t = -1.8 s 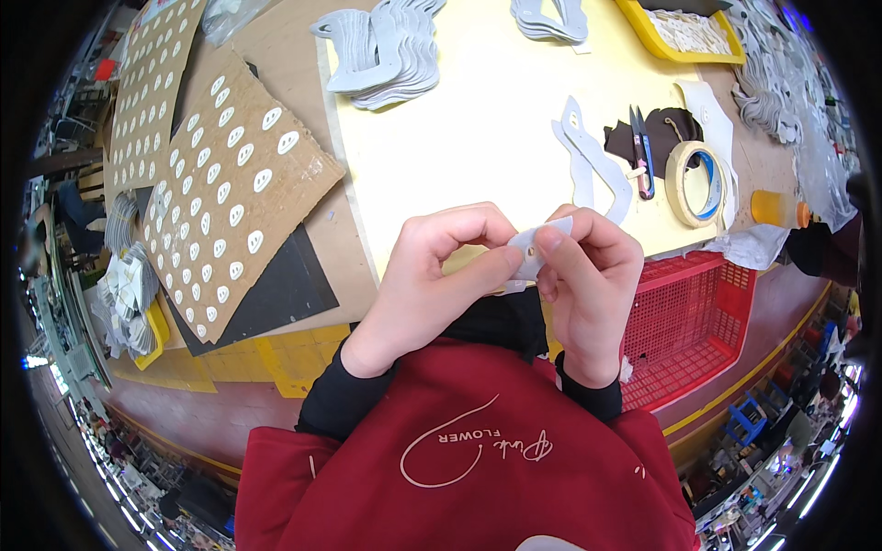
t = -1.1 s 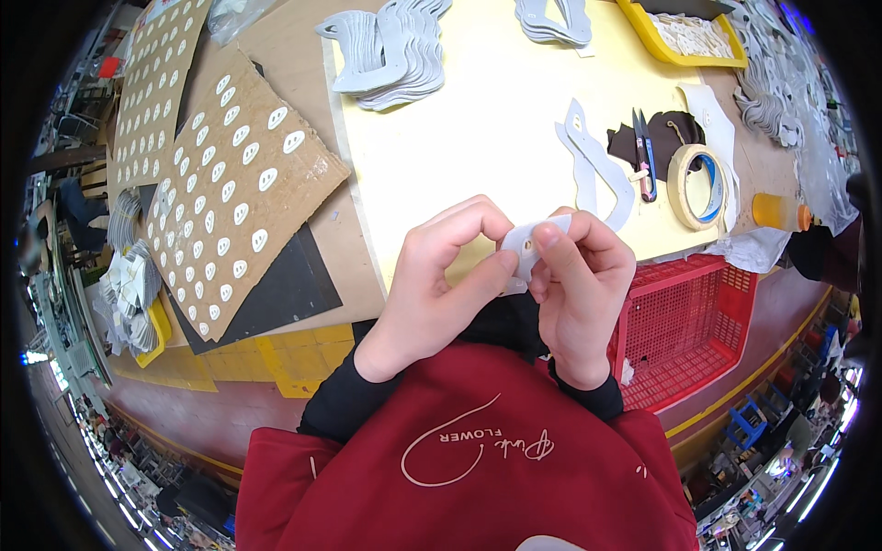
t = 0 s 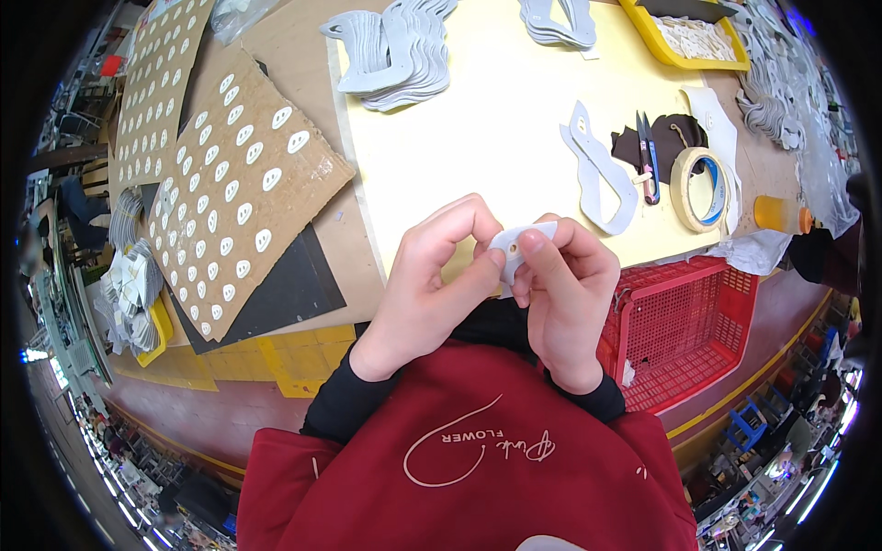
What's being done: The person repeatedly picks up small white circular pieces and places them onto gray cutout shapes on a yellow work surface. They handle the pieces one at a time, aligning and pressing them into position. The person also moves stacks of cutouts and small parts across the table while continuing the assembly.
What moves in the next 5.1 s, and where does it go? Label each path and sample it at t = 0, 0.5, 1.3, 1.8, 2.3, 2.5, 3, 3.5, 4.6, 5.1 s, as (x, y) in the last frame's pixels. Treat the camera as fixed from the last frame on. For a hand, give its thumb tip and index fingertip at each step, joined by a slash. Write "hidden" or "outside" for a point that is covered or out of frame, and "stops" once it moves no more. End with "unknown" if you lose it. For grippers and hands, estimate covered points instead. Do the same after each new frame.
gray U-shaped cutout with white inserts: (510, 256) (499, 275) (511, 265) (513, 266) (516, 260) (515, 264) (500, 270) (491, 271) (596, 213) (583, 221)
left hand: (501, 255)/(489, 261) (474, 279)/(462, 278) (500, 257)/(486, 266) (494, 262)/(485, 269) (497, 256)/(481, 268) (490, 265)/(493, 276) (478, 281)/(483, 279) (484, 261)/(493, 272) (540, 265)/(547, 264) (562, 289)/(570, 254)
right hand: (527, 233)/(523, 256) (515, 255)/(504, 265) (521, 251)/(522, 253) (508, 270)/(522, 279) (517, 258)/(528, 269) (518, 265)/(527, 269) (503, 276)/(515, 278) (498, 273)/(507, 283) (605, 158)/(577, 142) (634, 207)/(642, 173)

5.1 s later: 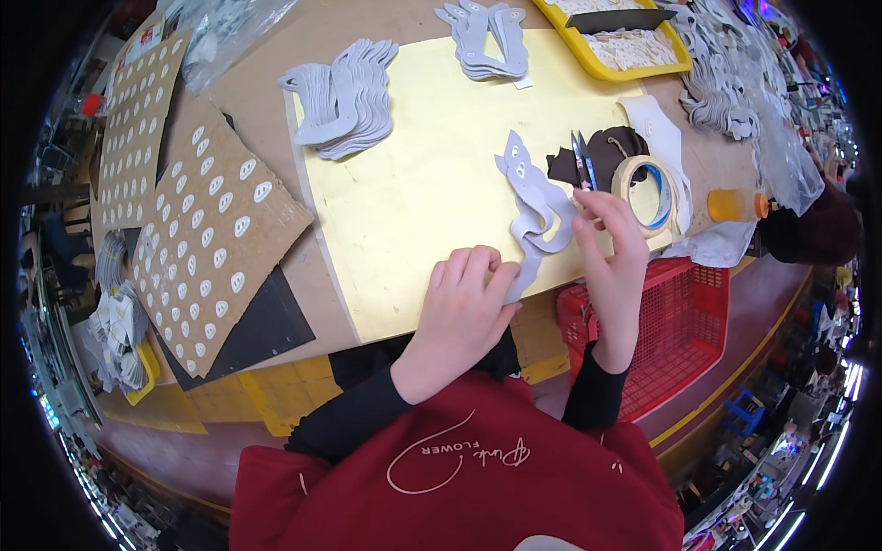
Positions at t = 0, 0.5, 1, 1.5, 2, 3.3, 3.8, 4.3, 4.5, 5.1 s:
gray U-shaped cutout with white inserts: (528, 242) (508, 198) (555, 163) stops
gray U-shaped cutout: hidden (317, 122) (314, 106) (409, 237) (439, 301) (439, 301) (439, 301) (439, 301) (439, 301) (437, 308)
small white oval piece: hidden hidden hidden hidden (226, 254) (227, 273) (463, 238) (496, 222) (495, 209) (434, 227)
left hand: (515, 308)/(518, 274) (445, 196)/(437, 170) (350, 140)/(346, 120) (439, 287)/(440, 271) (268, 298)/(240, 272) (237, 291)/(215, 277) (377, 263)/(446, 244) (432, 306)/(461, 271) (414, 272)/(406, 232) (410, 307)/(409, 289)
right hand: (577, 222)/(581, 190) (545, 221)/(544, 204) (580, 216)/(587, 187) (482, 242)/(479, 202) (456, 254)/(448, 222) (455, 256)/(447, 226) (468, 251)/(477, 228) (498, 229)/(523, 210) (496, 212)/(509, 191) (440, 223)/(433, 198)

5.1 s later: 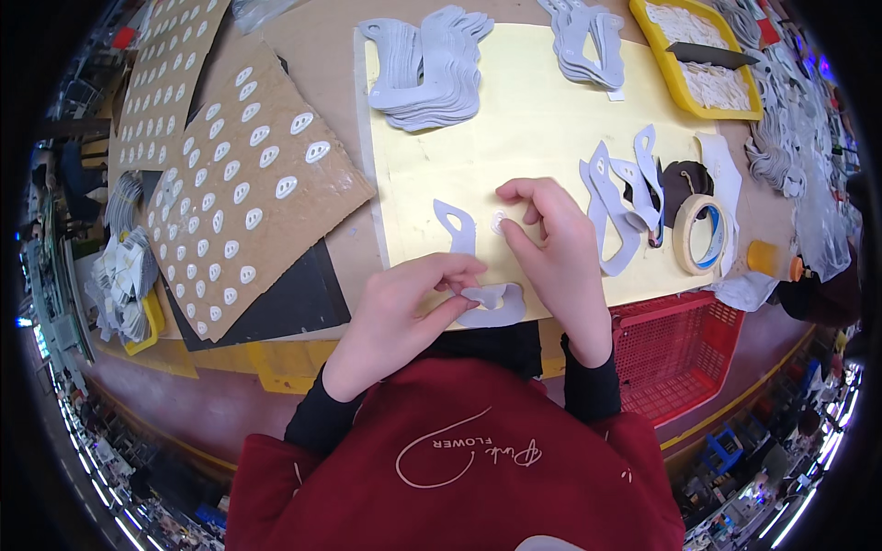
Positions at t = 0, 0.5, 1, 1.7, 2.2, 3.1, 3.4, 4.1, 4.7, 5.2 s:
small cream stick: hidden hidden hidden hidden hidden hidden (648, 222) (510, 216) (511, 209) (513, 208)
left hand: (463, 304)/(466, 285) (479, 281)/(487, 266) (487, 267)/(492, 241) (480, 252)/(486, 225) (476, 232)/(475, 224) (478, 256)/(484, 242) (489, 256)/(499, 231) stops
right hand: (506, 220)/(506, 193) (518, 245)/(522, 214) (531, 256)/(536, 239) (710, 229)/(720, 218) (678, 228)/(687, 204) (646, 223)/(650, 211) (653, 232)/(656, 218) (525, 223)/(523, 210) (522, 211)/(524, 207) (516, 204)/(528, 205)

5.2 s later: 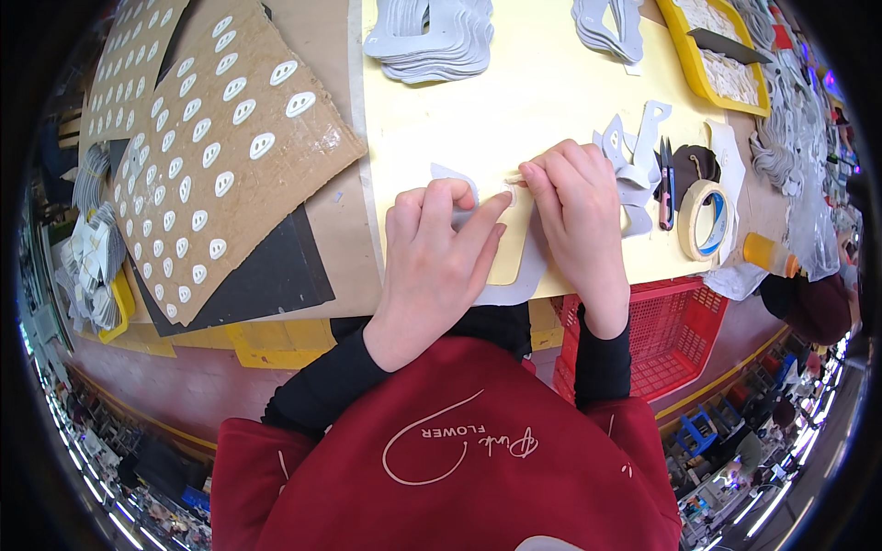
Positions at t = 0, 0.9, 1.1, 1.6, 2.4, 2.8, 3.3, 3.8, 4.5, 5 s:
small white oval piece: (509, 185) (510, 180) (527, 188) (538, 215) (531, 237) (527, 232) (535, 241) (535, 244) (538, 245) (525, 222)
small cream stick: (517, 176) (524, 184) (532, 194) (546, 206) (546, 220) (609, 218) (541, 234) (562, 230) (542, 242) (709, 225)
left hand: (484, 229)/(501, 198) (495, 216)/(487, 184) (505, 213)/(494, 184) (524, 236)/(519, 209) (513, 238)/(517, 237) (511, 235)/(507, 231) (521, 244)/(513, 235) (524, 244)/(512, 237) (512, 241)/(519, 244) (499, 224)/(494, 224)
right hand: (521, 172)/(534, 174) (531, 179)/(537, 180) (539, 188)/(541, 189) (552, 192)/(547, 201) (554, 211)/(552, 215) (594, 224)/(607, 214) (542, 244)/(558, 233) (554, 243)/(573, 226) (537, 254)/(554, 238) (706, 231)/(710, 227)

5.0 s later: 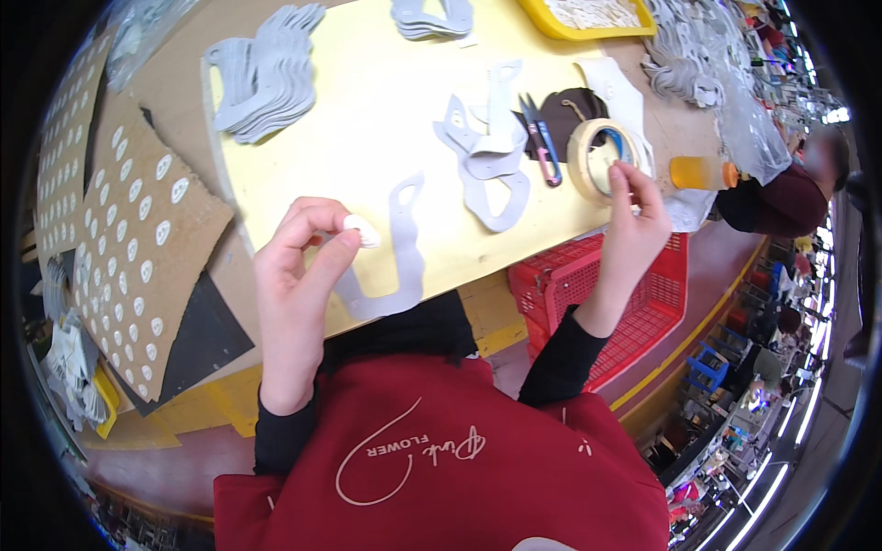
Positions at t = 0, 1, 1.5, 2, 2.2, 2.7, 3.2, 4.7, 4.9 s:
small white oval piece: (362, 231) (370, 237) (375, 234) (367, 228) (371, 225) (382, 218) (372, 219) hidden hidden
small cream stick: (615, 165) (589, 181) hidden hidden hidden hidden hidden hidden hidden
left hand: (353, 240)/(352, 242) (360, 245)/(356, 248) (365, 243)/(362, 241) (365, 241)/(357, 225) (354, 239)/(343, 200) (373, 238)/(343, 181) (364, 237)/(333, 175) (385, 252)/(383, 226) (362, 225)/(359, 209)
right hand: (613, 172)/(617, 167) (592, 190)/(597, 182) (568, 198)/(582, 181) (385, 233)/(367, 182) (383, 217)/(362, 170) (398, 222)/(377, 158) (381, 233)/(368, 163) (403, 247)/(395, 211) (393, 229)/(395, 178)

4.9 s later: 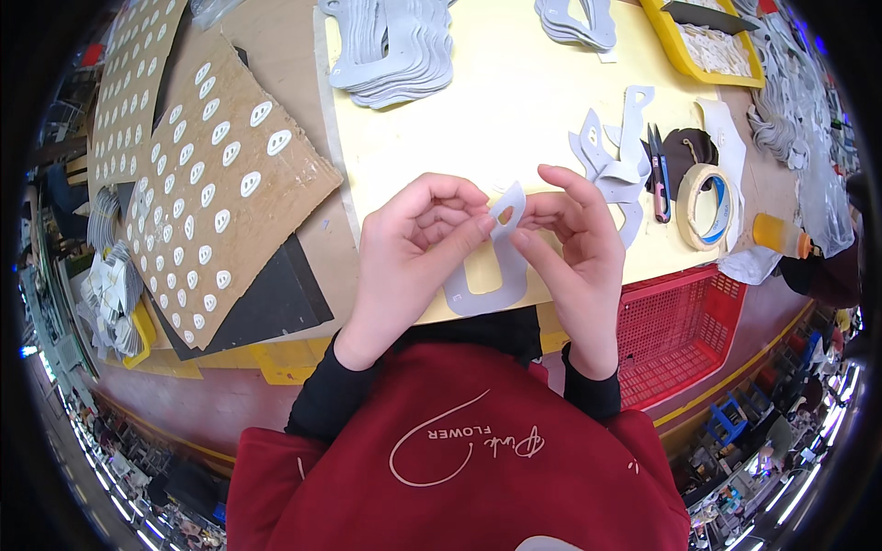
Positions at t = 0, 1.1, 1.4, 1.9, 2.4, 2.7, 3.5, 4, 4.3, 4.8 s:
gray U-shaped cutout: (492, 299) (500, 291) (499, 293) (501, 293) (508, 278) (506, 279) (508, 281) (504, 284) stops
left hand: (484, 221)/(483, 204) (477, 193)/(479, 159) (461, 189)/(474, 152) (443, 203)/(477, 183) (476, 203)/(485, 189) (468, 195)/(488, 179) (486, 204)/(497, 181) (493, 198)/(483, 177) (480, 206)/(484, 180) (457, 196)/(468, 170)
right hand: (515, 233)/(529, 183) (516, 192)/(511, 172) (515, 198)/(507, 181) (520, 210)/(502, 194) (569, 225)/(575, 220) (575, 223)/(578, 210) (564, 226)/(570, 184) (555, 224)/(561, 178) (549, 207)/(550, 159) (550, 202)/(549, 161)

